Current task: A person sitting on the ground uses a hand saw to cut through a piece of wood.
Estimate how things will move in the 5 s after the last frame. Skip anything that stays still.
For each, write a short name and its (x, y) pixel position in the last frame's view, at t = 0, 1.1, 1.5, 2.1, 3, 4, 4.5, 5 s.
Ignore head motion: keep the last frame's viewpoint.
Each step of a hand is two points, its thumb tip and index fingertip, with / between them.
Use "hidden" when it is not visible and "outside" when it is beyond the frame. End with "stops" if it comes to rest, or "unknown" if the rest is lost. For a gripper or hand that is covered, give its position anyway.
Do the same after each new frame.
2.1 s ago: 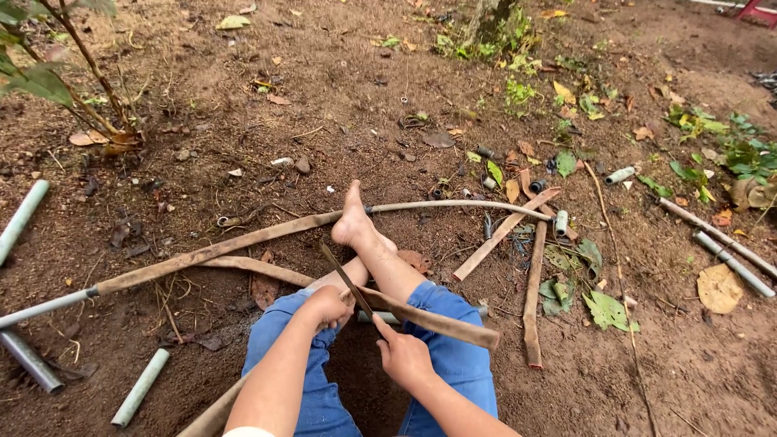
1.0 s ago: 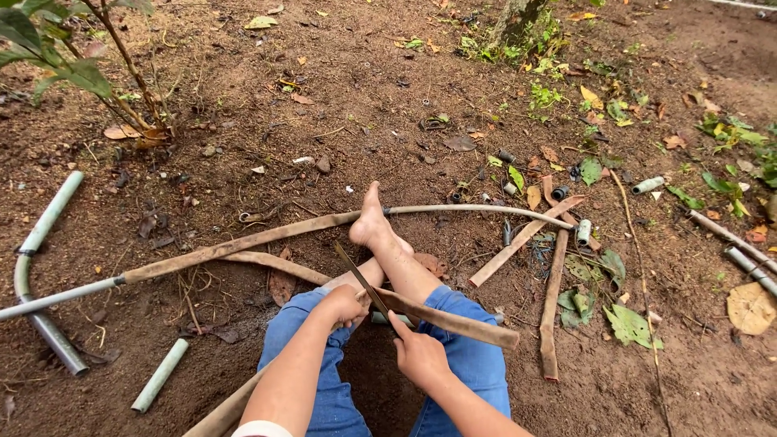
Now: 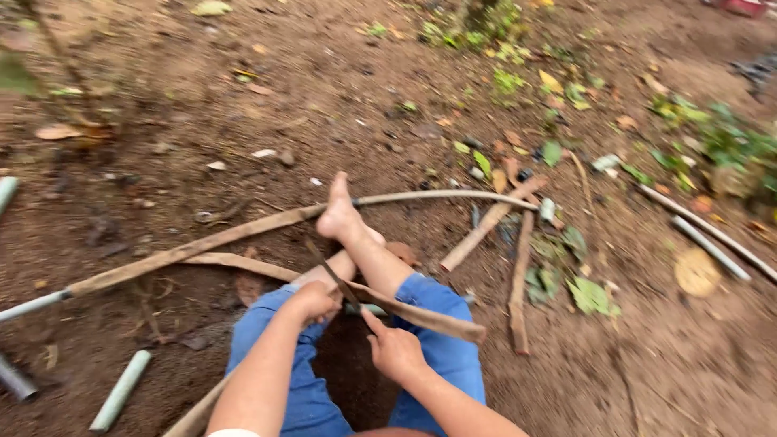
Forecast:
dark saw blade with black handle: (339, 280) (340, 281) (336, 276) (338, 281) (331, 270) (340, 293) (364, 302) (362, 274)
flat tan strip of hose: (340, 288) (335, 288) (332, 287) (336, 284) (313, 249) (311, 251) (292, 239) (309, 252)
left hand: (335, 308)/(330, 314) (330, 310)/(327, 314) (331, 308)/(333, 309) (334, 307)/(332, 308) (311, 260)/(306, 263) (307, 260)/(300, 264) (279, 262)/(293, 251) (306, 265)/(304, 271)
right hand: (374, 339)/(367, 309) (372, 335)/(365, 307) (370, 331)/(363, 303) (374, 341)/(369, 306) (355, 300)/(344, 306) (383, 361)/(370, 366) (405, 356)/(389, 363) (396, 316)/(390, 283)

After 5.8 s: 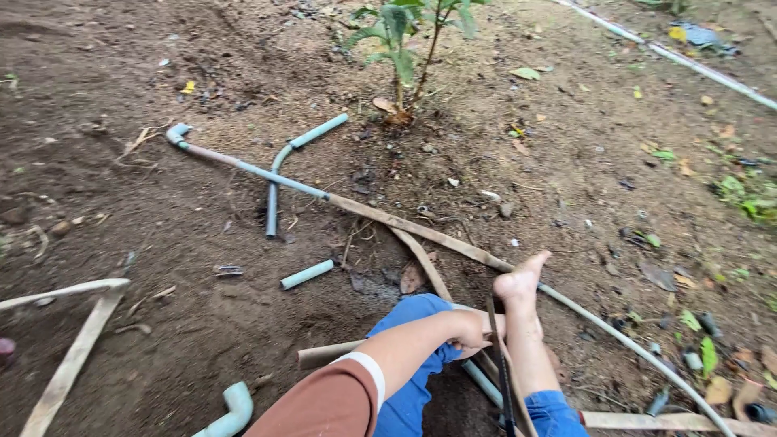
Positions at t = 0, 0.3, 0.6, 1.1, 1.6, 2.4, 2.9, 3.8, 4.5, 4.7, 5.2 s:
dark saw blade with black handle: (500, 364) (490, 358) (500, 363) (491, 349) (509, 375) (507, 355) (515, 343) (497, 340) (493, 323) (493, 333) (500, 339)
flat tan strip of hose: (489, 334) (481, 324) (484, 337) (470, 335) (494, 332) (478, 318) (490, 345) (484, 352) (487, 341) (484, 323) (489, 328)
left hand: (480, 349)/(461, 352) (474, 345)/(482, 343) (471, 347)/(466, 350) (456, 345)/(449, 346) (486, 350)/(477, 339) (471, 335)/(465, 328) (478, 354)/(475, 352) (473, 361)/(460, 355) (481, 353)/(468, 352) (480, 338)/(462, 336) (492, 348)/(489, 343)
right hand: (553, 253)/(524, 270) outside/(502, 421) outside/(509, 415) outside/(497, 400) (573, 266)/(539, 283) outside/(518, 406) (508, 422)/(515, 388) (495, 430)/(502, 394) (548, 255)/(500, 265) (552, 263)/(501, 267) (554, 267)/(500, 273)

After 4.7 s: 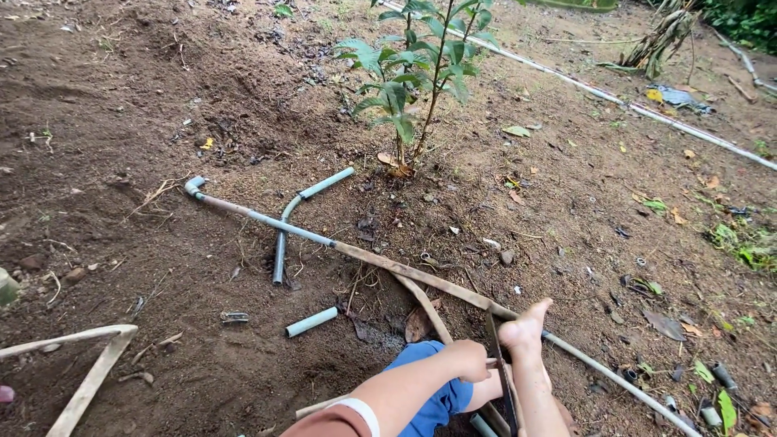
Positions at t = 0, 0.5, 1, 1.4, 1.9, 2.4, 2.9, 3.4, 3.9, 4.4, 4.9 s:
dark saw blade with black handle: (501, 374) (509, 380) (511, 407) (510, 372) (499, 377) (485, 362) (499, 363) (493, 388) (501, 374) (500, 368) (500, 363)
flat tan strip of hose: (492, 363) (498, 368) (493, 377) (481, 354) (473, 359) (481, 379) (492, 373) (483, 376) (479, 386) (507, 375) (497, 381)
left hand: (489, 378)/(471, 377) (501, 389)/(498, 384) (483, 389)/(480, 380) (472, 371)/(463, 365) (464, 380)/(458, 371) (463, 396)/(472, 386) (475, 383)/(469, 379) (479, 389)/(484, 383) (467, 396)/(456, 391) (496, 392)/(482, 381) (498, 398)/(483, 392)
right hand: (555, 301)/(505, 306) (556, 305)/(505, 313) outside outside/(520, 429) outside/(506, 421) outside/(499, 406) (554, 296)/(521, 308) outside/(509, 432) outside/(511, 428) (510, 434)/(510, 414) (512, 431)/(492, 426)

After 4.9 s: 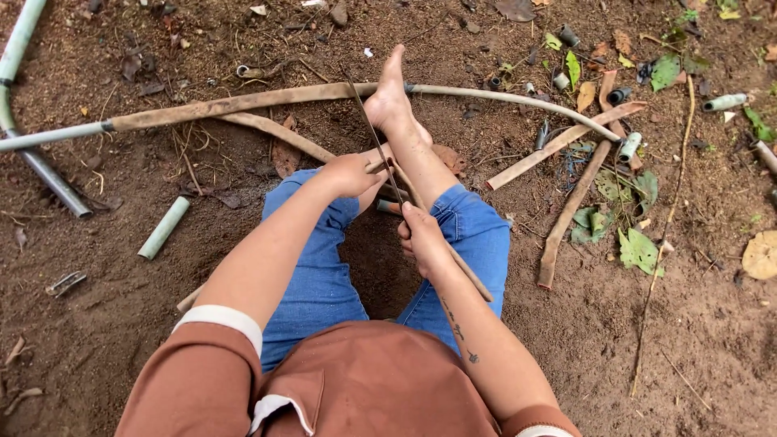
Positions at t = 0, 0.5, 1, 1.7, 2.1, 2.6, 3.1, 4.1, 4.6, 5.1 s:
dark saw blade with black handle: (378, 146) (388, 161) (439, 145) (457, 125) (404, 160) (403, 181) (428, 195) (410, 177) (384, 181) (382, 180)
flat tan strip of hose: (380, 165) (384, 177) (386, 144) (399, 138) (380, 152) (388, 174) (409, 193) (390, 165) (365, 165) (365, 164)
left hand: (386, 181)/(372, 183) (383, 188)/(372, 186) (389, 141)/(384, 160) (401, 168)/(392, 139) (379, 170)/(380, 149) (392, 187)/(387, 174) (415, 207)/(407, 196) (396, 179)/(387, 169) (363, 182)/(361, 167) (363, 178)/(360, 168)
right hand: (409, 203)/(393, 206) (415, 218)/(398, 221) (460, 230)/(437, 224) (465, 245)/(445, 228) (429, 243)/(426, 225) (427, 250)/(428, 233) (446, 263)/(449, 247) (431, 255)/(432, 237) (408, 249)/(410, 233) (407, 250)/(409, 234)

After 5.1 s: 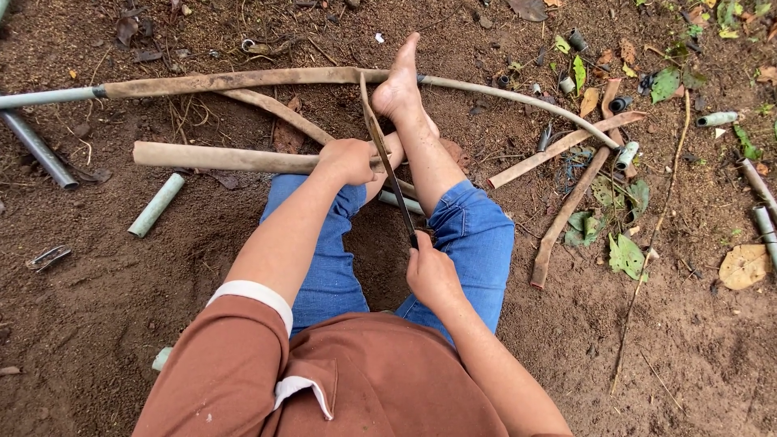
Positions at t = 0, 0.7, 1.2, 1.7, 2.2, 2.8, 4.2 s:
dark saw blade with black handle: (392, 180) (391, 178) (390, 179) (388, 173) (383, 167) (386, 169) (380, 155)
right hand: (414, 253)/(416, 236) (412, 248)/(413, 233) (410, 250)/(411, 234) (409, 240)/(410, 228) (406, 230)/(406, 221) (408, 234)/(408, 227) (402, 213)/(401, 208)

